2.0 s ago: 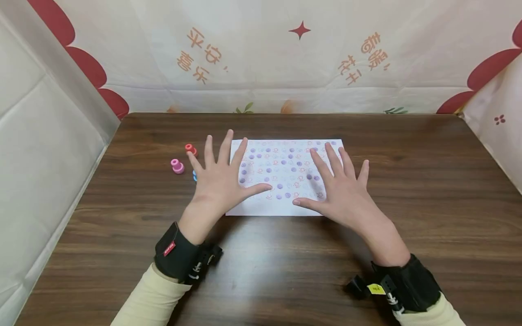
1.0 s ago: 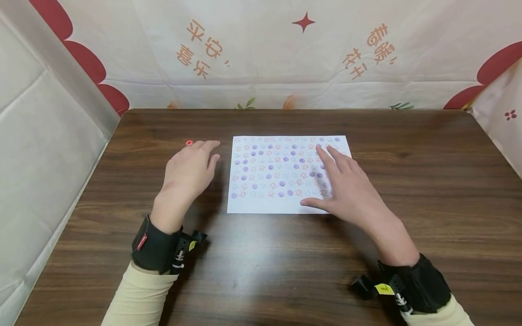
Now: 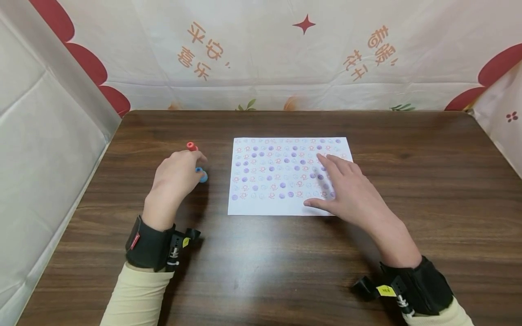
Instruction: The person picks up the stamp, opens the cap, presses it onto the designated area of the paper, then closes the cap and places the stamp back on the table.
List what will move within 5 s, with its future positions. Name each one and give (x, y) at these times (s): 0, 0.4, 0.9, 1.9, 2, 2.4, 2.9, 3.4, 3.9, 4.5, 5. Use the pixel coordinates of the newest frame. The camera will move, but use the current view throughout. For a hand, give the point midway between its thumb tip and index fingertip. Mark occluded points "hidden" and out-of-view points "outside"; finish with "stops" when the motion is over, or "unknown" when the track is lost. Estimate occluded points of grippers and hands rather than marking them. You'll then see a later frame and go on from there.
blue stamp: (201, 174) (201, 173) (203, 174) (240, 169) (243, 169) (254, 166) (274, 176) (284, 188) (290, 191) (289, 191) (291, 198)
blue stamp cap: (204, 179) (204, 180) (205, 180) (247, 169) (251, 169) (262, 167) (282, 178) (292, 188) (298, 193) (297, 192) (299, 196)
left hand: (214, 168) (214, 172) (214, 174) (245, 170) (249, 170) (260, 169) (279, 178) (290, 189) (295, 193) (294, 193) (295, 198)
right hand: (321, 180) (322, 180) (323, 180) (325, 174) (325, 173) (326, 171) (315, 174) (305, 181) (298, 193) (300, 195) (304, 199)

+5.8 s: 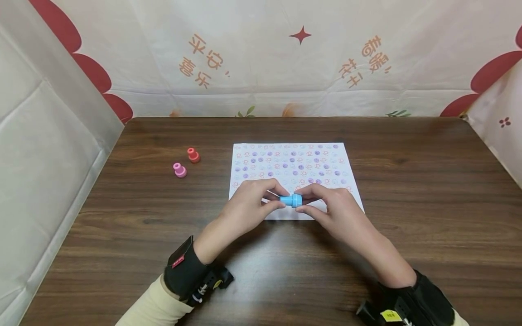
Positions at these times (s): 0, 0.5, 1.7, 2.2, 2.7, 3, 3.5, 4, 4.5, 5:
blue stamp: (290, 200) hidden (248, 182) (266, 181) (293, 178) (313, 177) (338, 183) (344, 187) (344, 192) (344, 195)
blue stamp cap: (300, 200) hidden (350, 196) (356, 198) (363, 198) (365, 199) (368, 200) (372, 201) stops

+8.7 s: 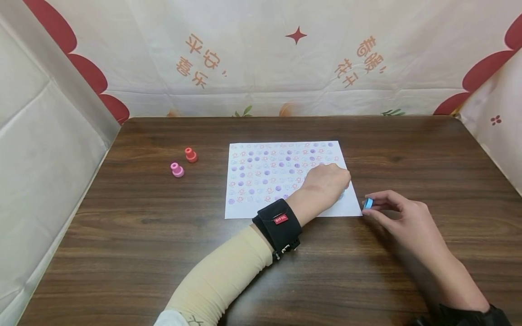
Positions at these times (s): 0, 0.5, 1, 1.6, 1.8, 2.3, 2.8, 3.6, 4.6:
blue stamp: hidden hidden hidden (326, 169) (312, 167) (274, 181) (259, 191) (264, 194) (284, 205)
blue stamp cap: (369, 204) (368, 203) (368, 203) (364, 198) (362, 198) (355, 201) (350, 205) (343, 203) (306, 206)
left hand: (351, 190) (351, 190) (352, 188) (335, 169) (318, 169) (280, 182) (265, 192) (269, 195) (289, 205)
right hand: (373, 208) (373, 207) (372, 205) (369, 201) (367, 202) (360, 205) (356, 208) (349, 206) (313, 208)

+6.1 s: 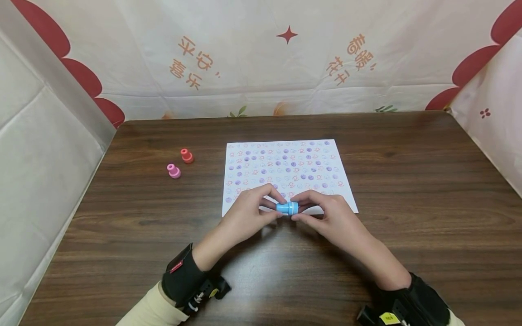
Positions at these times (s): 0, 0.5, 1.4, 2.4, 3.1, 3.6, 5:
blue stamp: (285, 208) (287, 209) (289, 211) (292, 209) (293, 208) (295, 205) (343, 176)
blue stamp cap: (295, 208) (297, 208) (298, 211) (301, 209) (303, 208) (305, 206) (341, 183)
left hand: (291, 209) (293, 210) (295, 212) (298, 210) (294, 208) (289, 204) (262, 187)
right hand: (300, 211) (301, 210) (301, 212) (298, 210) (300, 210) (303, 206) (350, 177)

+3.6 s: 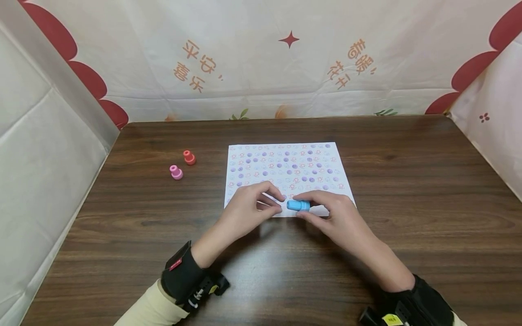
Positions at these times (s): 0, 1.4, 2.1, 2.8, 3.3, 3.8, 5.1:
blue stamp: (296, 206) (344, 177) (364, 172) (380, 171) (385, 173) (386, 174) (382, 178)
blue stamp cap: (307, 206) (342, 183) (361, 178) (374, 175) (377, 177) (378, 177) (374, 181)
left hand: (290, 205) (263, 187) (244, 180) (229, 175) (221, 174) (212, 174) (200, 176)
right hand: (305, 207) (351, 178) (370, 174) (387, 173) (392, 174) (394, 175) (391, 179)

